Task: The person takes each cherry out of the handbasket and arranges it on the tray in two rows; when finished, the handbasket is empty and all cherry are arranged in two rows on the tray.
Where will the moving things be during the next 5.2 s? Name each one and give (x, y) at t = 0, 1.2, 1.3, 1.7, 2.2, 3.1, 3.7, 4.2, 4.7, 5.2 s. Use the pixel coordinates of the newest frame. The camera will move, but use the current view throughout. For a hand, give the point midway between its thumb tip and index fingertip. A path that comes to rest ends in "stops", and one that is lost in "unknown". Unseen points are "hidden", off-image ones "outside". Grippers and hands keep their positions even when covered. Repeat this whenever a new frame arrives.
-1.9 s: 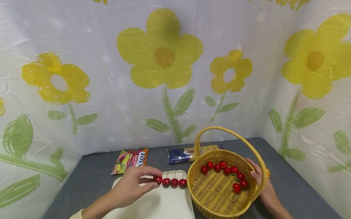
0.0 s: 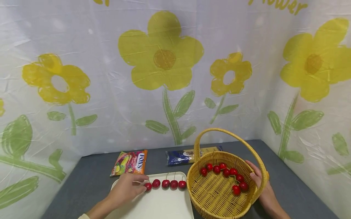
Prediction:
red cherry: (236, 190) (236, 190) (236, 190) (233, 189) (228, 179) (219, 186) (220, 189) (190, 179) (144, 181) (122, 186)
left hand: (145, 183) (232, 179) (234, 181) (228, 188) (218, 181) (213, 189) (219, 190) (190, 180) (145, 179) (124, 183)

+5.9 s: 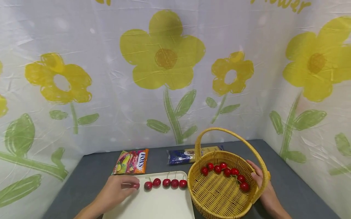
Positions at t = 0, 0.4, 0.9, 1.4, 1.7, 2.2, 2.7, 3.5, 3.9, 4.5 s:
red cherry: (245, 187) (245, 187) (245, 187) (245, 187) (245, 187) (245, 187) (245, 187) (244, 192) (243, 198) (219, 187)
left hand: (135, 186) (140, 187) (140, 187) (136, 182) (147, 175) (197, 166) (237, 161) (240, 189) (240, 197) (217, 185)

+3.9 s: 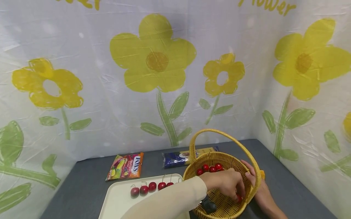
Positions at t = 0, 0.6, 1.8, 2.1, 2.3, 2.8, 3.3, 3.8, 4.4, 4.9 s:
red cherry: (239, 198) (214, 188) (118, 191) (116, 192) (119, 192) (125, 193) (127, 193) (125, 193) (125, 194) hidden
left hand: (235, 198) (211, 186) (119, 188) (117, 190) (118, 191) (124, 192) (126, 193) (124, 193) (122, 191) (148, 178)

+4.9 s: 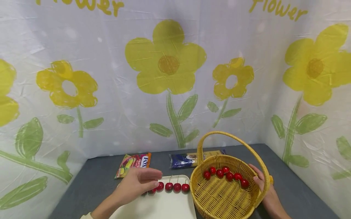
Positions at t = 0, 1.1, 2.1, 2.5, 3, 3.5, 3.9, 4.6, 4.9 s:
red cherry: (230, 176) (230, 176) (231, 177) (198, 185) (162, 198) (149, 203) (154, 208) (182, 218) outside
left hand: (157, 177) (227, 175) (229, 178) (199, 182) (160, 192) (148, 199) (153, 203) (180, 214) (188, 218)

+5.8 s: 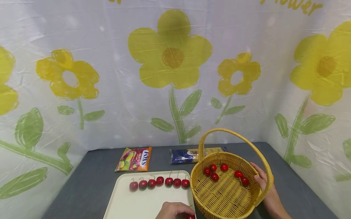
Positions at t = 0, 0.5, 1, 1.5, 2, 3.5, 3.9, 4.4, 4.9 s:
red cherry: (214, 177) (214, 177) (214, 177) (214, 177) (215, 176) (187, 189) (157, 202) (171, 215) (179, 216)
left hand: (189, 215) (184, 207) (189, 190) (214, 177) (216, 174) (187, 187) (158, 197) (170, 210) (177, 212)

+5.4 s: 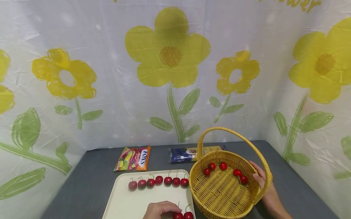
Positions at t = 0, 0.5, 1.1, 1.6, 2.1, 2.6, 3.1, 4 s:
left hand: (176, 213) (177, 213) (177, 212) (172, 203) (189, 183) (214, 171) (239, 169) (241, 181)

